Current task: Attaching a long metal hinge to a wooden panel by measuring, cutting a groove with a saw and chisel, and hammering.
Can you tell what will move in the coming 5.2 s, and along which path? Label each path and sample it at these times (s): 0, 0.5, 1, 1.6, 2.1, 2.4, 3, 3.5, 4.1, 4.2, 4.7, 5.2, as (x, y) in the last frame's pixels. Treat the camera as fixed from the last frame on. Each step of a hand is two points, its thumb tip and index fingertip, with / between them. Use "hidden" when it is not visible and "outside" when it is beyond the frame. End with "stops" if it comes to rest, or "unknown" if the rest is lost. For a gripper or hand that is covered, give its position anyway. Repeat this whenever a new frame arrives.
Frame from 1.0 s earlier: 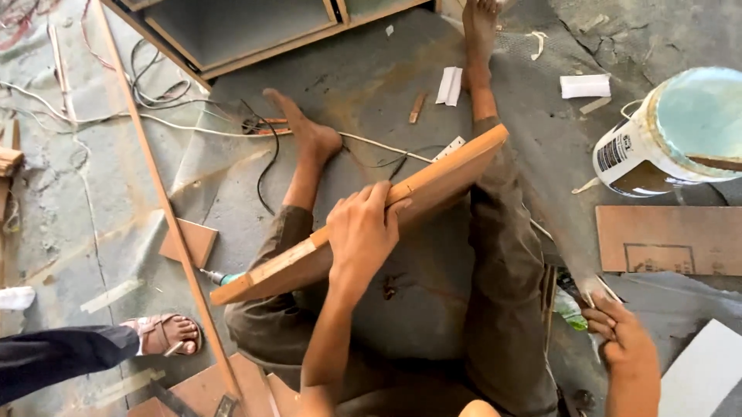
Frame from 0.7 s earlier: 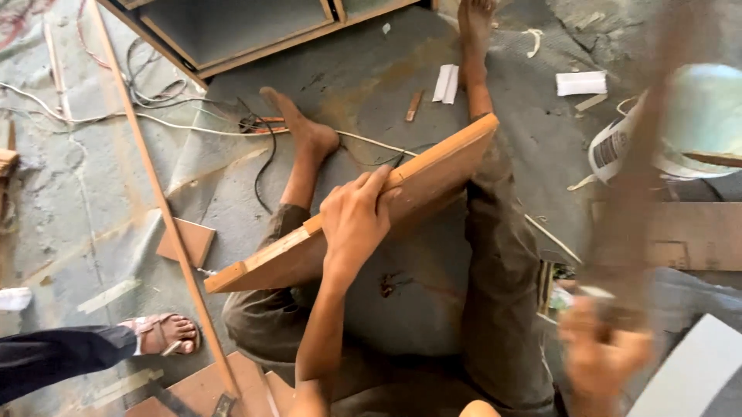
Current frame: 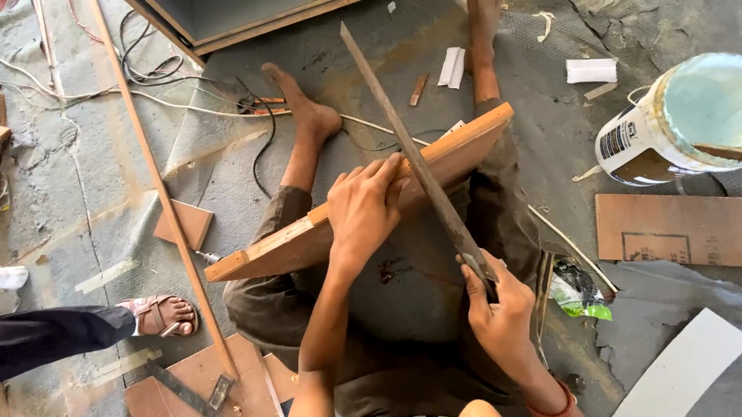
wooden panel: (366, 202) (362, 202) (360, 205) (358, 196) (364, 200) (367, 202) (357, 190) (356, 187) (357, 199) (357, 192) (356, 207) (355, 208)
hand saw: (421, 169) (418, 176) (440, 215) (430, 195) (406, 153) (417, 173) (413, 172) (400, 150) (443, 221) (439, 215) (451, 228) (465, 245)
left hand: (404, 179)/(398, 153) (398, 181)/(398, 153) (386, 185)/(389, 157) (386, 178)/(388, 153) (391, 185)/(393, 159) (391, 191)/(395, 159) (373, 171)/(376, 135) (379, 173)/(380, 144) (380, 176)/(384, 151) (380, 175)/(384, 149) (393, 187)/(388, 166) (389, 193)/(389, 170)
right hand: (464, 268)/(470, 249) (466, 275)/(472, 254) (486, 314)/(489, 290) (477, 301)/(478, 280) (458, 265)/(456, 247) (463, 280)/(464, 260) (459, 278)/(461, 258) (450, 261)/(449, 242) (484, 324)/(483, 301) (486, 328)/(485, 304) (517, 337)/(524, 316) (521, 354)/(528, 326)

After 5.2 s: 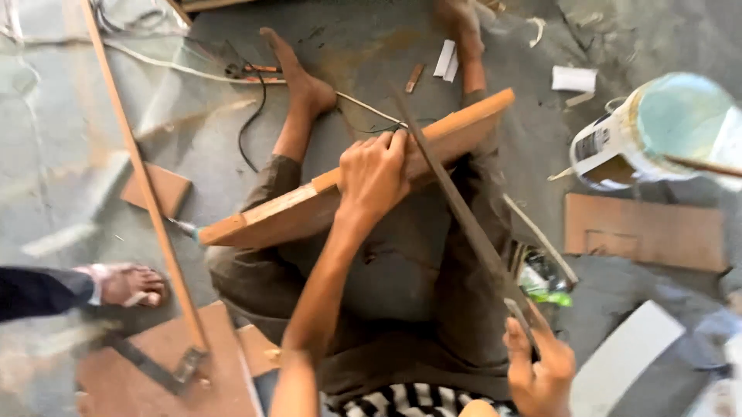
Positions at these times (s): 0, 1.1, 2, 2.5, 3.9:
hand saw: (466, 220) (432, 152) (451, 191) (454, 216) (512, 216)
left hand: (398, 166)/(401, 143) (402, 167)/(406, 139) (399, 157)/(401, 125) (403, 145)/(399, 133) (411, 164)/(407, 141)
right hand: (512, 319)/(520, 295) (479, 265)/(483, 241) (494, 290)/(500, 262) (489, 310)/(497, 284) (556, 295)/(559, 263)

